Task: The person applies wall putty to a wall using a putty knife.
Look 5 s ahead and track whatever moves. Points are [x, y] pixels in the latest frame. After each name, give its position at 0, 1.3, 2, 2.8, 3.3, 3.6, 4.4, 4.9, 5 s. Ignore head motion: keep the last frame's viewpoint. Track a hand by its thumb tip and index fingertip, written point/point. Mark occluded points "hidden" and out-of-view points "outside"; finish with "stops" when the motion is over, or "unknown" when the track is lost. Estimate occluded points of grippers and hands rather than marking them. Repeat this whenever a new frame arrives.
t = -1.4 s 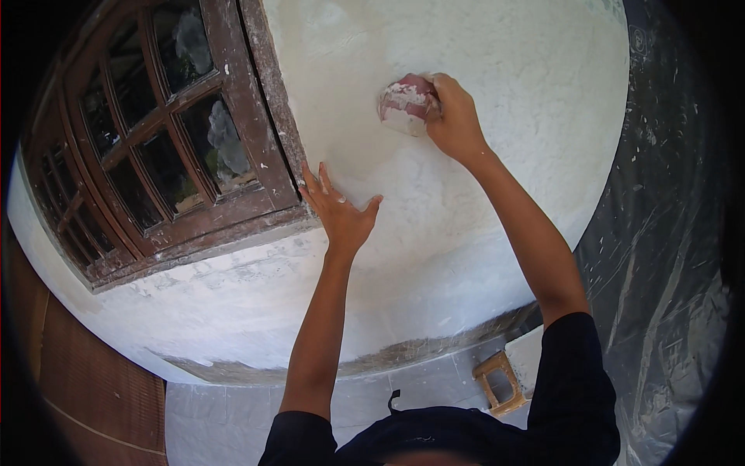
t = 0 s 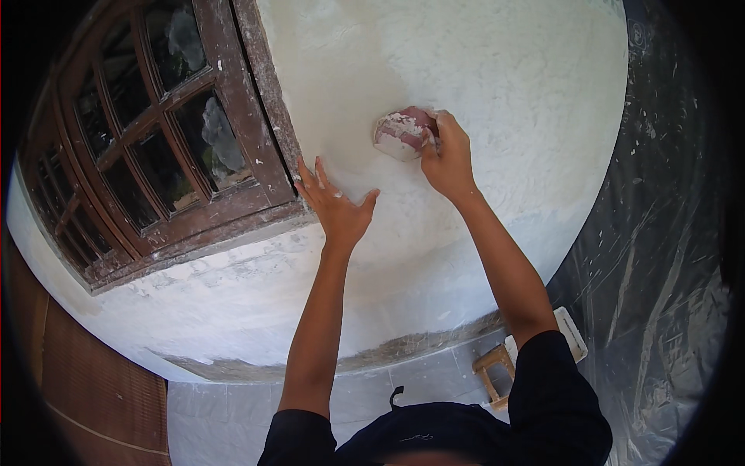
red plastic putty knife: [404, 132] [446, 78] [400, 72] [448, 67] [421, 98] [428, 98] [421, 144] [420, 140] [428, 142]
right hand: [438, 130]/[434, 107] [460, 89]/[456, 67] [432, 64]/[424, 43] [458, 76]/[458, 58] [446, 99]/[445, 80] [451, 100]/[448, 86] [434, 168]/[429, 164] [432, 163]/[428, 158] [442, 164]/[438, 159]

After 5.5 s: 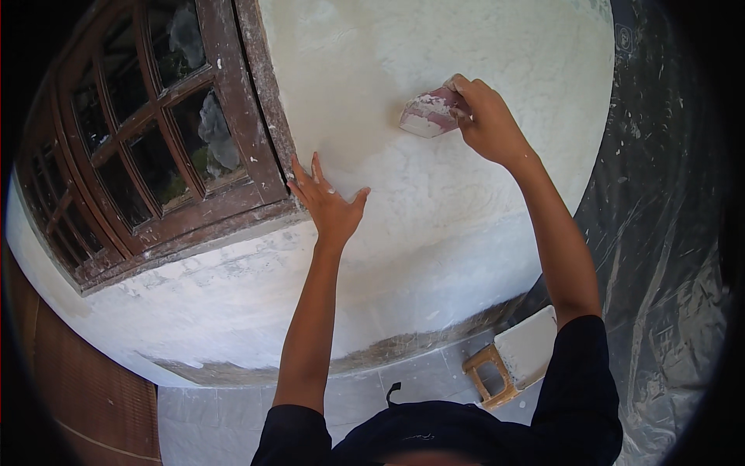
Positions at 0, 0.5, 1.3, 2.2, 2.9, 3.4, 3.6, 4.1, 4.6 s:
red plastic putty knife: [433, 112] [405, 97] [432, 89] [431, 100] [416, 117] [405, 127] [443, 120] [427, 127] [506, 218]
right hand: [460, 115]/[451, 99] [435, 85]/[408, 68] [441, 99]/[437, 80] [449, 110]/[442, 86] [442, 123]/[437, 100] [435, 129]/[436, 110] [448, 132]/[454, 114] [441, 139]/[446, 125] [505, 232]/[509, 225]

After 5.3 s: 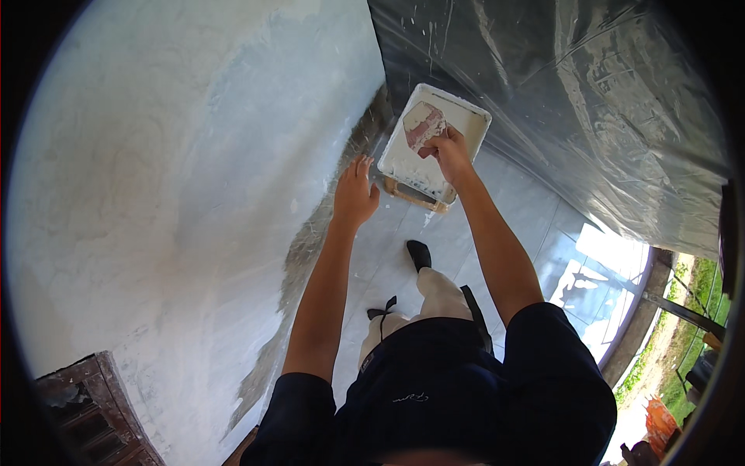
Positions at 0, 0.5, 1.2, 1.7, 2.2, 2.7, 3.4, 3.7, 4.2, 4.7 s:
red plastic putty knife: [425, 127] [441, 177] [415, 187] [405, 181] [404, 184] [402, 189] [402, 186] [406, 182] [406, 184] [402, 208]
left hand: [371, 186]/[368, 159] [398, 211]/[395, 191] [389, 189]/[384, 187] [370, 168]/[382, 174] stops
right hand: [426, 142]/[423, 129] [444, 189]/[445, 189] [409, 198]/[408, 199] [393, 194]/[393, 194] [392, 196]/[391, 195] [387, 202]/[388, 202] [398, 195]/[401, 192] [402, 189]/[404, 187] [402, 191]/[403, 190] [400, 215]/[399, 213]

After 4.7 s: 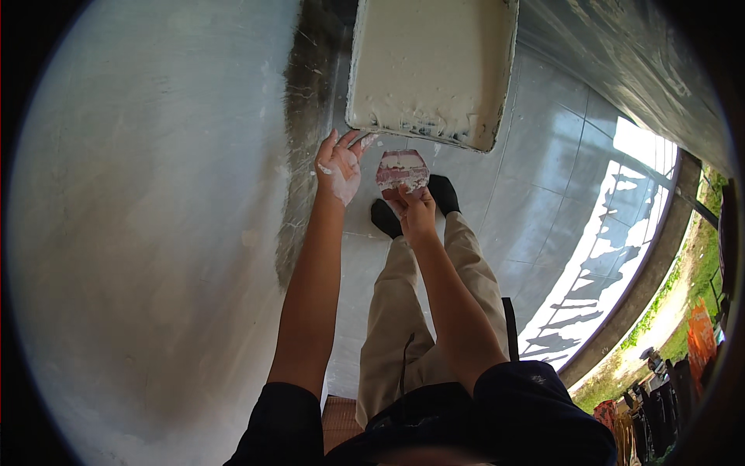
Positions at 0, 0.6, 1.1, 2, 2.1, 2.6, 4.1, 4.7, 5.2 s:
red plastic putty knife: [402, 174] [399, 95] [380, 95] [406, 101] [406, 101] [405, 103] outside hidden hidden
left hand: [328, 132]/[356, 130] [352, 137]/[376, 129] [359, 138]/[381, 131] [359, 137]/[384, 129] [359, 137]/[384, 128] [353, 143]/[379, 130] outside/[162, 363] outside unknown
right hand: [402, 185]/[400, 180] [422, 96]/[411, 78] [399, 86]/[382, 76] [412, 87]/[404, 74] stops

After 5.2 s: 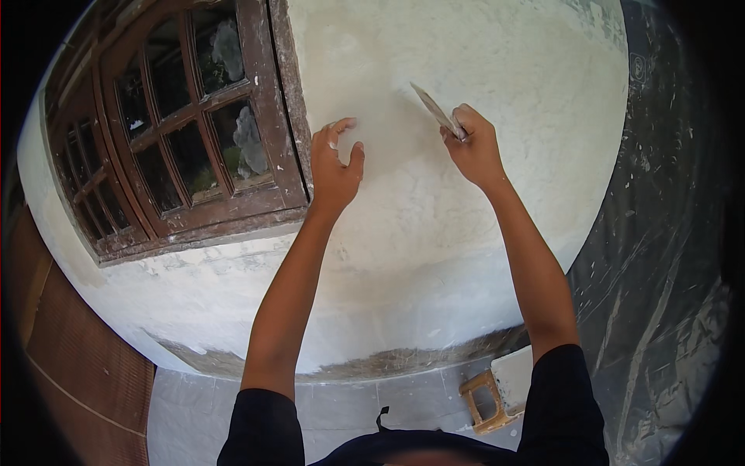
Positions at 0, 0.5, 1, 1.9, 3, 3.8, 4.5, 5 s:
red plastic putty knife: [439, 113] [414, 100] [412, 102] [396, 105] [393, 75] [401, 84] [388, 93] [383, 103]
left hand: [363, 146]/[356, 124] [342, 120]/[301, 102] [336, 123]/[301, 105] [335, 118]/[307, 97] [345, 123]/[315, 100] stops
right hand: [449, 138]/[452, 131] [435, 110]/[431, 109] [429, 109]/[427, 109] [413, 104]/[409, 88] [403, 76]/[398, 57] [414, 87]/[410, 68] [400, 94]/[391, 78] [400, 100]/[389, 86]

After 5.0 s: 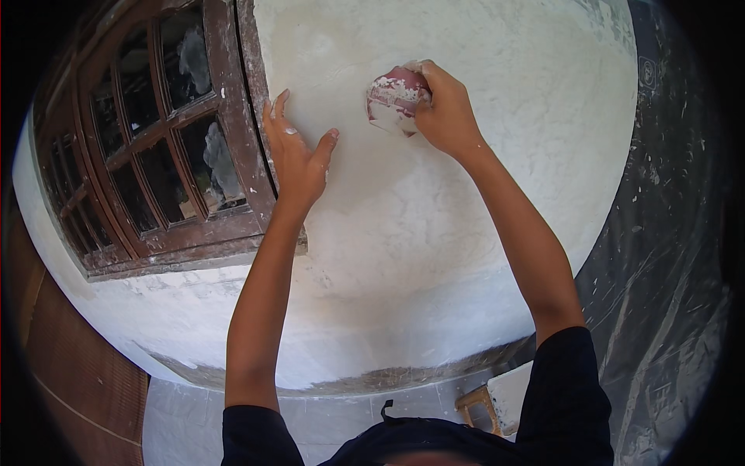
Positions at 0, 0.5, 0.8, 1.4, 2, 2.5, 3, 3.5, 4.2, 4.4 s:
red plastic putty knife: [398, 100] [409, 108] [423, 102] [438, 90] [407, 81] [425, 74] [432, 91] [435, 109] [376, 220] [370, 226]
right hand: [426, 97]/[410, 73] [439, 107]/[423, 80] [450, 104]/[441, 77] [454, 105]/[451, 74] [437, 83]/[433, 55] [444, 83]/[442, 59] [452, 101]/[451, 74] [460, 117]/[462, 99] [380, 247]/[379, 243] [373, 252]/[369, 250]

